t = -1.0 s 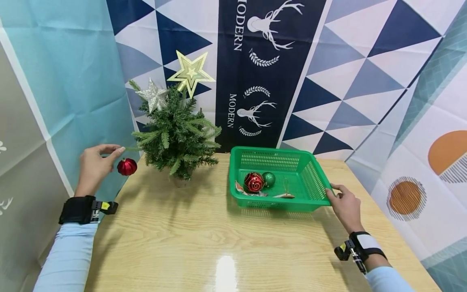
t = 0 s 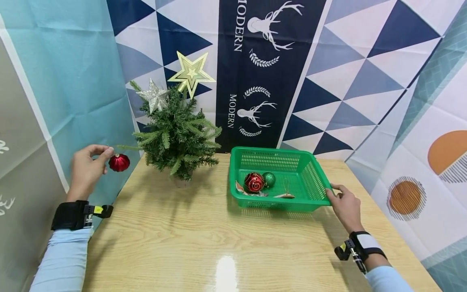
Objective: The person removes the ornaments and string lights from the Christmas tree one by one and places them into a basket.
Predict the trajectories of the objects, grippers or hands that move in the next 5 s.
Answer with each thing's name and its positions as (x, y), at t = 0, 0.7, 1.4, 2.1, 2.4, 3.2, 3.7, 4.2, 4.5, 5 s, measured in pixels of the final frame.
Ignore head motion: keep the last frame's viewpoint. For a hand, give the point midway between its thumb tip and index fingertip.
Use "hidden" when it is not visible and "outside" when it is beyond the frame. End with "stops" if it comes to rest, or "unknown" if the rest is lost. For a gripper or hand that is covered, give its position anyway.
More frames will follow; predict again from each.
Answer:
red ribbed ball ornament: (119, 163) (123, 165) (133, 179) (153, 180) (161, 181) (188, 183) (205, 186) (219, 185) (228, 187) (238, 185)
left hand: (119, 149) (117, 144) (131, 156) (153, 155) (164, 155) (195, 159) (213, 162) (228, 163) (237, 163) (248, 163)

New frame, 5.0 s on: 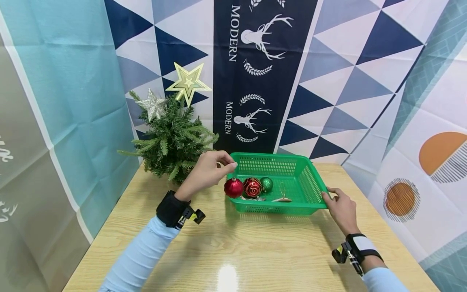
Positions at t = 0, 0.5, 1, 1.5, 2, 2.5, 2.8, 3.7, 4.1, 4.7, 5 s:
red ribbed ball ornament: (233, 187) (243, 189) (249, 189) (255, 190) (262, 189) (266, 192) (265, 196) (295, 191) stops
left hand: (243, 166) (254, 170) (262, 172) (268, 171) (274, 171) (279, 176) (280, 184) (269, 183) (201, 121) (137, 99) (143, 101)

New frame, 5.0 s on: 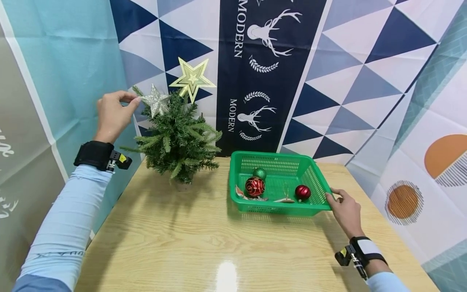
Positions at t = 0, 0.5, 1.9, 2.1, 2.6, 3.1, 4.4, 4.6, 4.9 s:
silver glitter star ornament: (155, 101) (155, 101) (159, 81) (171, 83) (191, 98) (209, 112) (245, 145) (249, 150) (256, 155)
left hand: (146, 97) (150, 98) (149, 80) (161, 82) (182, 97) (200, 110) (241, 143) (246, 146) (253, 151)

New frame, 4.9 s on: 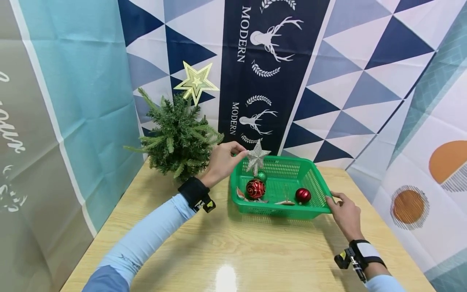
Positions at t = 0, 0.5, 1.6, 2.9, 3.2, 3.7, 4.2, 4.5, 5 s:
silver glitter star ornament: (257, 157) (259, 165) (267, 181) (264, 192) stops
left hand: (254, 152) (258, 160) (269, 177) (271, 184) (264, 181) (207, 95) (181, 81) (188, 85) (189, 85)

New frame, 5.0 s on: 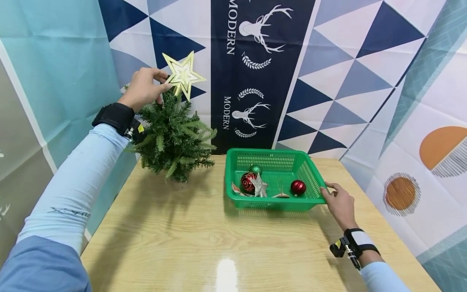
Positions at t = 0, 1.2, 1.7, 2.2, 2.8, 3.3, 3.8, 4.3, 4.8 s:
gold star tree topper: (182, 75) (185, 68) (186, 59) (196, 65) (210, 86) (224, 106) (232, 118) (244, 131) (252, 145)
left hand: (177, 80) (174, 73) (173, 66) (182, 73) (196, 93) (210, 111) (219, 122) (232, 136) (242, 148)

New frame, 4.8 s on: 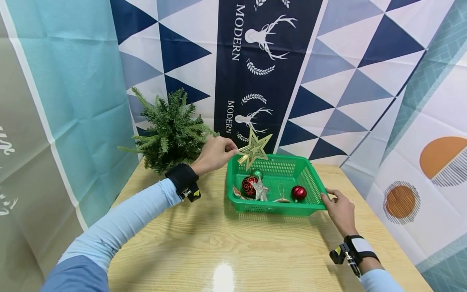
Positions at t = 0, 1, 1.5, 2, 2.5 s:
gold star tree topper: (255, 148) (264, 173) (266, 181) (263, 187) hidden
left hand: (245, 151) (259, 175) (262, 179) (264, 183) unknown

